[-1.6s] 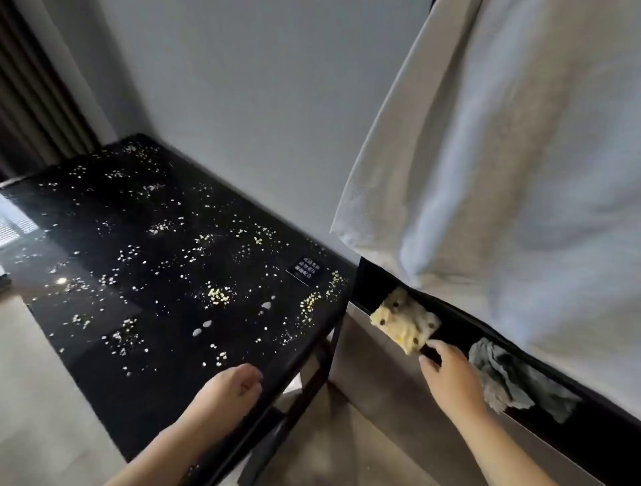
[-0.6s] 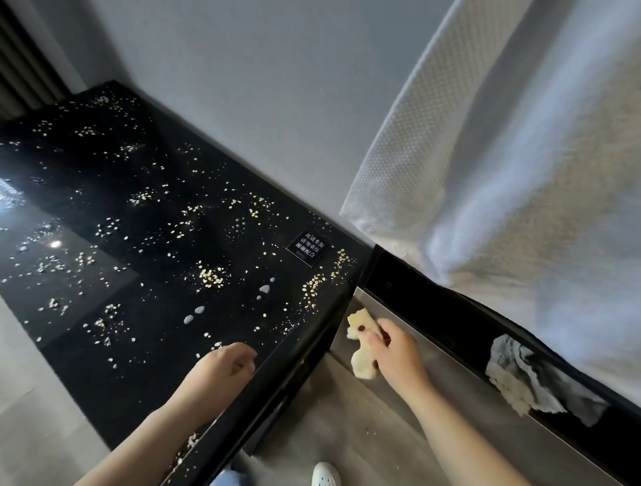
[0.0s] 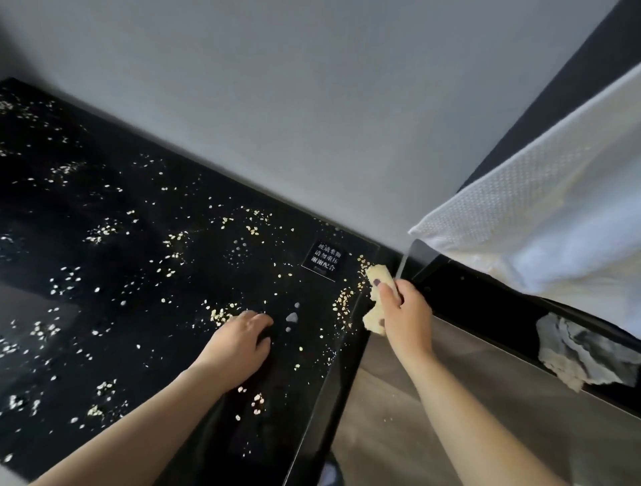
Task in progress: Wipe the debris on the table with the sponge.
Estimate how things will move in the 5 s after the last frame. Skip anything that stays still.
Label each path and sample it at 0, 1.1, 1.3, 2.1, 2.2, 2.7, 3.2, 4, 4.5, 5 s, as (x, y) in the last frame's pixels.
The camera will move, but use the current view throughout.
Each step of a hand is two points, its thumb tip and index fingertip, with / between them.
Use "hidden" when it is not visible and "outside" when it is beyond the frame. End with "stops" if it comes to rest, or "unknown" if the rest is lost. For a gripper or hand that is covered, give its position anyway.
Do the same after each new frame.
yellow sponge cloth with dark dots: (379, 299) (338, 285) (359, 249) (343, 286) (355, 273) (336, 302) (364, 292) (357, 284) (334, 316) (356, 303)
left hand: (269, 333)/(273, 316) (290, 305)/(285, 271) (290, 307)/(285, 272) (289, 307)/(285, 272) (288, 308)/(285, 272) (291, 337)/(284, 273) (289, 344)/(284, 274) stops
right hand: (383, 283)/(378, 295) (345, 281)/(341, 286) (369, 245)/(367, 246) (353, 281)/(346, 283) (364, 269)/(360, 267) (338, 311)/(336, 300) (371, 301)/(372, 284) (361, 294)/(361, 283) (343, 314)/(336, 310) (354, 321)/(356, 309)

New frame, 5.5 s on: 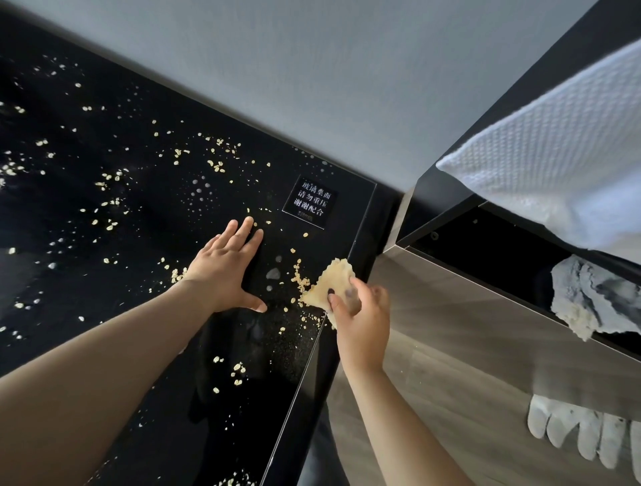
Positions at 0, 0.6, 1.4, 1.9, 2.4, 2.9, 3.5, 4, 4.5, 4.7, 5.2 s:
yellow sponge cloth with dark dots: (332, 288) (361, 204) (333, 260) (309, 309) (334, 276) (330, 311) (279, 348) (358, 235) (311, 308) (278, 357) (354, 237)
left hand: (272, 308)/(262, 223) (271, 307)/(261, 223) (270, 308)/(261, 223) (272, 307)/(258, 233) (238, 371)/(224, 307) (235, 384)/(222, 304) (230, 400)/(221, 306) (234, 401)/(221, 305) stops
right hand: (331, 294)/(347, 280) (368, 212)/(373, 188) (341, 263)/(342, 255) (311, 315)/(313, 306) (336, 286)/(339, 276) (339, 316)/(340, 306) (289, 351)/(286, 339) (368, 246)/(370, 227) (317, 322)/(313, 306) (291, 365)/(284, 349) (368, 246)/(366, 231)

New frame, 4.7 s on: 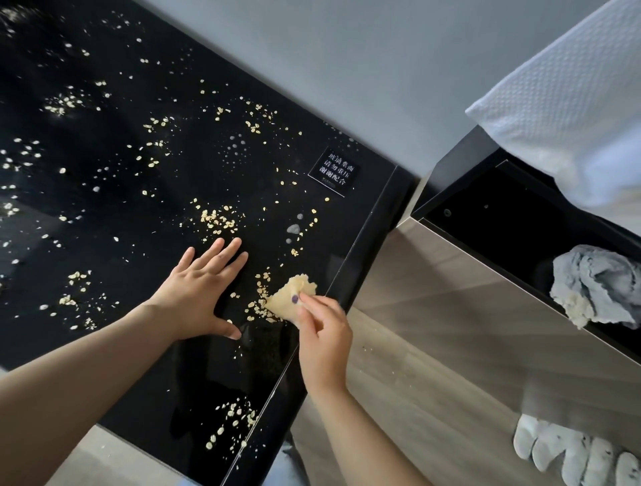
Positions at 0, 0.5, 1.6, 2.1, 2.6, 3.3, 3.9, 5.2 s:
yellow sponge cloth with dark dots: (291, 299) (373, 205) (302, 311) (319, 286) (255, 329) (231, 342) (259, 415) (282, 425)
left hand: (247, 336)/(245, 245) (245, 336)/(245, 246) (242, 335)/(245, 248) (177, 369)/(183, 281) stops
right hand: (303, 307)/(297, 293) (385, 214)/(384, 201) (303, 325)/(307, 312) (329, 298)/(329, 284) (263, 342)/(264, 326) (236, 355)/(246, 339) (249, 432)/(264, 418) (285, 445)/(292, 427)

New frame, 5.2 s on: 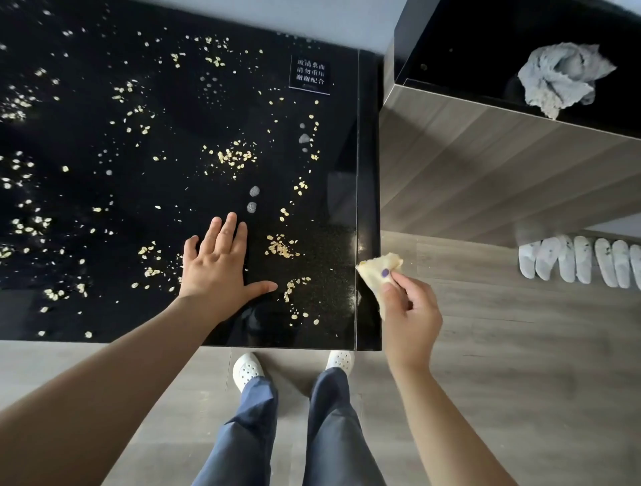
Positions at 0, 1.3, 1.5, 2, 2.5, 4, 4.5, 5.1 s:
yellow sponge cloth with dark dots: (381, 276) (303, 262) (293, 265) (305, 303) (330, 233) (331, 156) (257, 192) (287, 130)
left hand: (279, 278)/(240, 217) (244, 318)/(227, 252) (233, 330)/(200, 267) (231, 329)/(180, 265) (229, 333)/(183, 271) (201, 264)/(180, 235) (212, 210)/(163, 165) (219, 210)/(173, 174)
right hand: (391, 286)/(390, 272) (302, 275)/(305, 256) (304, 274)/(300, 258) (301, 320)/(309, 300) (334, 243)/(336, 226) (344, 150)/(342, 146) (266, 197)/(260, 185) (293, 139)/(290, 128)

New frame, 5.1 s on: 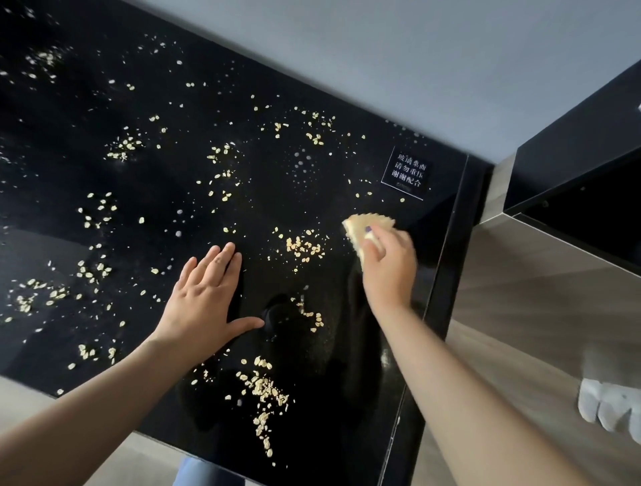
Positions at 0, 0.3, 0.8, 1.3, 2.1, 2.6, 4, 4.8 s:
yellow sponge cloth with dark dots: (366, 231) (367, 228) (355, 192) (439, 174) (436, 204) (349, 232) (439, 141) (368, 118)
left hand: (268, 318)/(237, 252) (259, 293)/(237, 248) (288, 226)/(278, 183) (287, 230)/(268, 196) (283, 235)/(267, 196) (282, 234)/(266, 196) (298, 186)/(288, 145) (291, 201)/(277, 149)
right hand: (369, 244)/(370, 229) (377, 237)/(376, 219) (357, 202)/(357, 192) (449, 181)/(448, 169) (441, 212)/(445, 201) (354, 241)/(354, 231) (447, 142)/(447, 144) (379, 123)/(376, 114)

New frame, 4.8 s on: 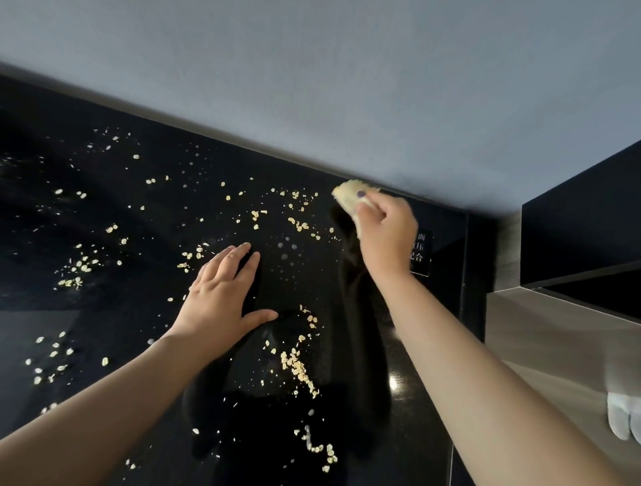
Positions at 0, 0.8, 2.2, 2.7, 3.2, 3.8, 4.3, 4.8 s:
yellow sponge cloth with dark dots: (355, 197) (367, 220) (302, 267) (355, 294) (309, 308) (293, 333) (253, 378) (363, 423)
left hand: (280, 308)/(256, 246) (280, 306)/(256, 241) (219, 378)/(187, 317) (217, 374)/(175, 303) (211, 375)/(168, 308) (182, 403)/(132, 329) (182, 405)/(133, 330) (174, 442)/(133, 370)
right hand: (368, 204)/(363, 191) (377, 225)/(373, 217) (305, 281)/(306, 264) (363, 305)/(360, 287) (322, 320)/(320, 299) (307, 348)/(305, 325) (258, 397)/(257, 373) (360, 450)/(366, 423)

